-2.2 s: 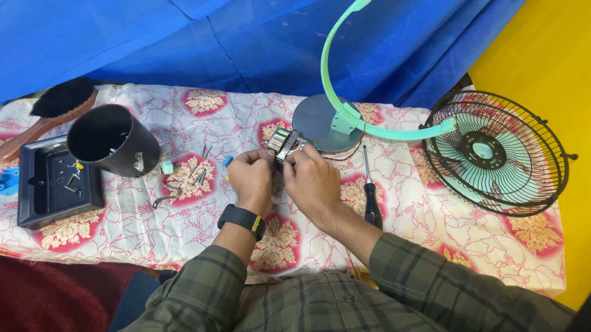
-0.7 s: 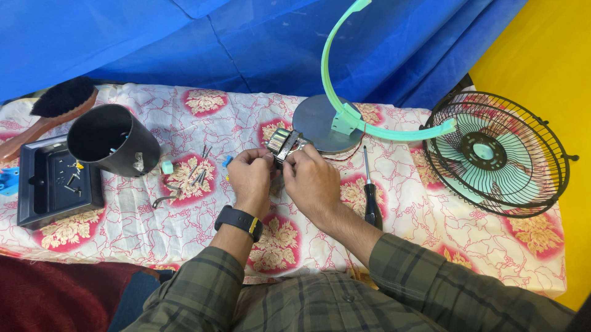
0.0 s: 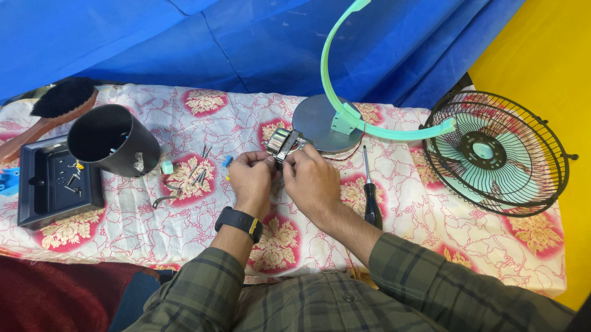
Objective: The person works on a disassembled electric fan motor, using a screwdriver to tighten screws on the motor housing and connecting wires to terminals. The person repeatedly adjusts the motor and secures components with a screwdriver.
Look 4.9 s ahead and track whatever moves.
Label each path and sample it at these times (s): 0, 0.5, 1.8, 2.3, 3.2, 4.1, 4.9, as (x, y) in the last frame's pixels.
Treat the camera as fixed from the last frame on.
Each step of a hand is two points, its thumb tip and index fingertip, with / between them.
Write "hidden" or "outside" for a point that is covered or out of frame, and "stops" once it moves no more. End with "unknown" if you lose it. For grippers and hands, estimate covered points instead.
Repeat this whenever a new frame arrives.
black-handled screwdriver: (369, 188) (369, 188) (365, 180) (329, 189) (326, 185) stops
left hand: (270, 156)/(269, 154) (270, 153)/(268, 153) (293, 165)/(265, 147) stops
right hand: (285, 164)/(291, 166) (286, 166)/(292, 167) (364, 194)/(362, 178) (336, 207)/(339, 187) (337, 203)/(349, 195) (337, 198)/(353, 197) (336, 199)/(355, 198)

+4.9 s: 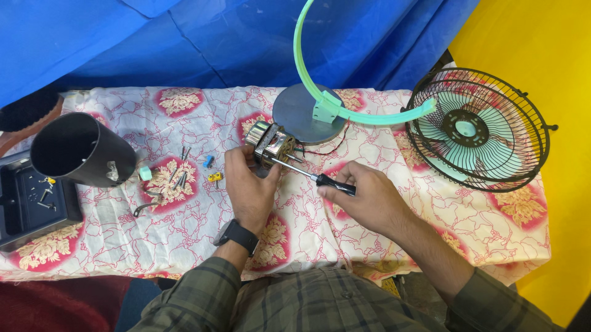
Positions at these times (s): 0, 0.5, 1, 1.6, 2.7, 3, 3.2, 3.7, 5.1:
right hand: (325, 195)/(345, 192) (324, 198)/(344, 185) (322, 198)/(343, 185) (331, 190)/(349, 183) (335, 181)/(349, 191) (335, 188)/(353, 177) (337, 183)/(351, 190) (331, 189)/(349, 178) (325, 194)/(341, 176)

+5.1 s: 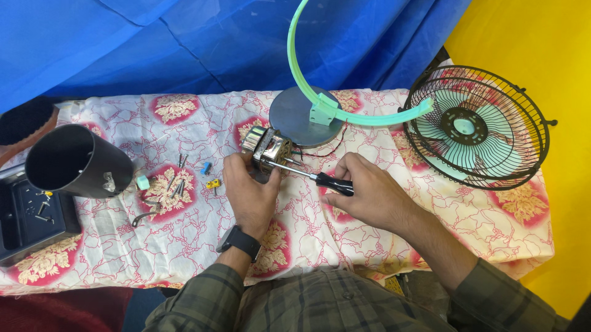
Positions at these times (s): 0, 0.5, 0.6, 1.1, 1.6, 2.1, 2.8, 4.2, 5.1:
black-handled screwdriver: (313, 177) (314, 176) (314, 177) (314, 176) (314, 177) (315, 177) (353, 166) hidden (364, 221)
long steel bolt: (185, 161) (185, 161) (185, 161) (185, 161) (185, 161) (185, 161) hidden hidden (314, 161)
left hand: (276, 169)/(252, 158) (277, 168)/(251, 157) (277, 169)/(251, 157) (277, 170)/(252, 157) (279, 171)/(253, 162) (278, 172)/(253, 160) (276, 174)/(243, 154) (192, 166)/(189, 164) (302, 156)/(302, 159)
right hand: (322, 196)/(338, 176) (326, 194)/(343, 175) (328, 190)/(340, 178) (330, 190)/(341, 175) (329, 194)/(343, 178) (328, 189)/(340, 177) (361, 179)/(370, 182) (308, 170)/(319, 160) (312, 167)/(313, 159)

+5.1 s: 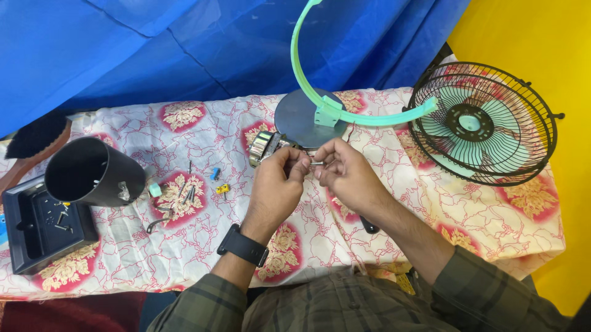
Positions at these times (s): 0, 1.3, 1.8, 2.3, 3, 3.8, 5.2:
long steel bolt: (316, 163) (340, 157) (330, 161) (319, 163) (315, 162) (316, 151) (312, 151)
left hand: (305, 159)/(306, 161) (330, 151)/(324, 161) (318, 148)/(315, 165) (317, 143)/(315, 170) (308, 141)/(311, 163) (310, 134)/(312, 165) (303, 133)/(304, 160)
right hand: (315, 169)/(316, 161) (344, 147)/(337, 170) (329, 166)/(327, 162) (329, 159)/(325, 174) (319, 157)/(317, 156) (323, 151)/(319, 145) (323, 139)/(316, 160)

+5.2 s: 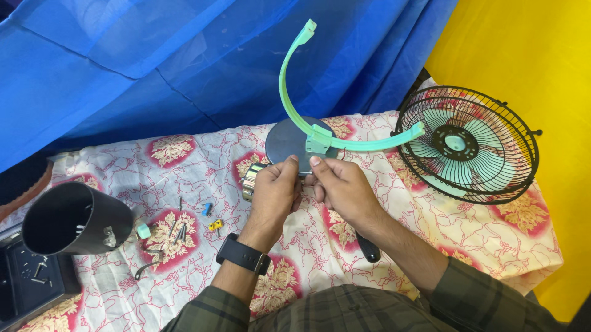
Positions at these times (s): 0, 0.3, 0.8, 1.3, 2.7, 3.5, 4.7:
silver metal fan motor: (253, 180) (253, 180) (253, 180) (278, 189) (269, 179) stops
long steel bolt: (304, 175) (304, 175) (306, 179) (299, 185) (282, 176) (280, 195) (279, 197)
left hand: (294, 157)/(297, 184) (296, 158)/(298, 185) (297, 160)/(303, 188) (266, 148)/(272, 168) (238, 161)/(252, 164) (259, 194)/(256, 191) (259, 195)/(256, 190)
right hand: (314, 162)/(308, 182) (307, 177)/(307, 174) (310, 175)/(312, 183) (309, 185)/(310, 186) (290, 177)/(291, 177) (287, 198)/(287, 193) (288, 200)/(290, 193)

